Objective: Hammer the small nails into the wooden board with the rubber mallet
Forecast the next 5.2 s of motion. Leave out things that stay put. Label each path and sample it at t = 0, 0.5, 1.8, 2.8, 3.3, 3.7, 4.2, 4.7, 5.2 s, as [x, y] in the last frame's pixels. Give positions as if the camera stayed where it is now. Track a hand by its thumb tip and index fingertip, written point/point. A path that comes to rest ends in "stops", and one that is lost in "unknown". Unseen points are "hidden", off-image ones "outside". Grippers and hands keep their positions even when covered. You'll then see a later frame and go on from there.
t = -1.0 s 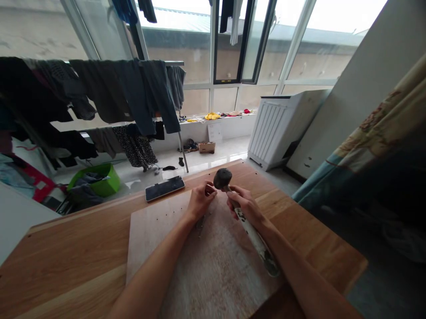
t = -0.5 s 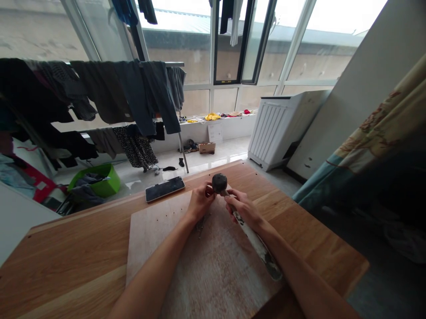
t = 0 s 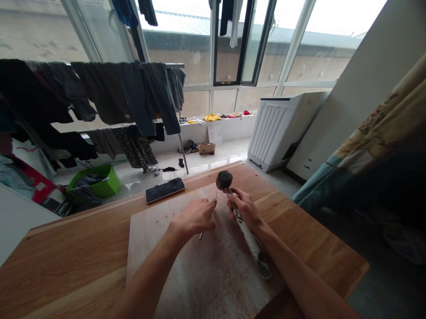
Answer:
black rubber mallet: [238, 215] [237, 215] [231, 221] [233, 216] [243, 231] [243, 230] [222, 217] [231, 224] [237, 231]
left hand: [209, 222]/[214, 212] [207, 192]/[208, 191] [206, 199]/[208, 188] [195, 206]/[197, 208] [195, 205]/[197, 206] [200, 205]/[201, 205] [199, 204]/[203, 204] [199, 210]/[197, 204] [191, 219]/[191, 218]
right hand: [226, 194]/[224, 194] [226, 193]/[224, 193] [216, 201]/[212, 204] [219, 198]/[215, 197] [228, 229]/[227, 227] [236, 232]/[231, 220] [214, 214]/[210, 210] [223, 224]/[219, 214] [230, 231]/[228, 218]

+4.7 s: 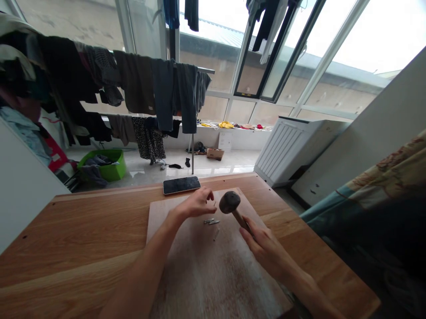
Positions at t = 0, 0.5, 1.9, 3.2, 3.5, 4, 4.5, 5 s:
black rubber mallet: [248, 229] [249, 238] [235, 224] [246, 237] [246, 237] [246, 238] [229, 228] [230, 230]
small metal nail: hidden [207, 221] [207, 204] stops
left hand: [214, 210]/[213, 204] [206, 217]/[207, 217] [206, 207]/[207, 207] [193, 208]/[195, 207] [193, 210]/[195, 209] [197, 209]/[200, 209] [197, 209]/[200, 209] [198, 211]/[198, 205]
right hand: [240, 228]/[234, 218] [244, 237]/[240, 224] [227, 219]/[223, 214] [242, 237]/[238, 225] [241, 236]/[238, 225] [241, 236]/[238, 225] [221, 221]/[216, 213] [224, 225]/[218, 217]

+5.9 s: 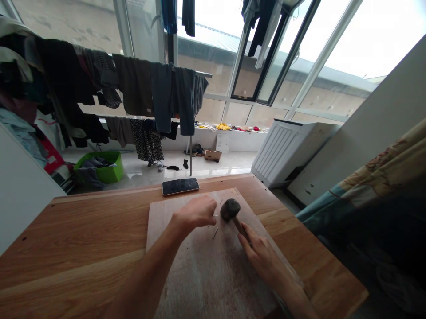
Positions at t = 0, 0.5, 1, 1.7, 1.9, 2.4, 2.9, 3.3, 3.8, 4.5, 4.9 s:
black rubber mallet: [246, 237] [246, 236] [245, 236] [216, 227] [223, 227] [244, 237] [242, 237] [242, 236] [243, 235] [206, 228] [210, 230]
small metal nail: [206, 216] [192, 208] [191, 209] [190, 209] [189, 209] [186, 211] stops
small metal nail: [212, 224] [212, 224] [212, 224] [212, 224] [212, 224] [197, 217] [182, 210] stops
left hand: [210, 221]/[209, 220] [186, 210]/[190, 211] [186, 212]/[191, 211] [185, 213]/[187, 211] [186, 212]/[189, 207] [214, 228]/[217, 225] [179, 207]/[182, 210] [181, 211]/[184, 215] [182, 212]/[184, 210] stops
right hand: [242, 236]/[240, 224] [241, 235]/[240, 224] [239, 232]/[235, 224] [208, 222]/[204, 217] [217, 223]/[213, 216] [239, 234]/[237, 224] [239, 234]/[236, 223] [238, 235]/[235, 223] [239, 235]/[238, 224] [199, 225]/[195, 216] [204, 226]/[200, 217]

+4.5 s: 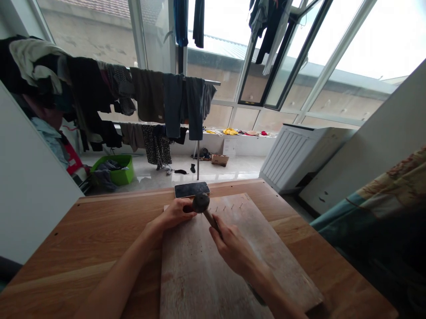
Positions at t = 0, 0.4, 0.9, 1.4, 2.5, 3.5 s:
black rubber mallet: [219, 232] [224, 234] [252, 245] [253, 246] [234, 242] [252, 252]
left hand: [197, 213]/[198, 213] [198, 215]/[195, 214] [232, 242]/[233, 247] [224, 242]/[227, 244] [187, 216]/[189, 214] [187, 217]/[187, 216]
right hand: [212, 228]/[208, 220] [217, 230]/[213, 221] [248, 245]/[245, 234] [248, 245]/[244, 233] [229, 241]/[225, 230] [243, 238]/[236, 236]

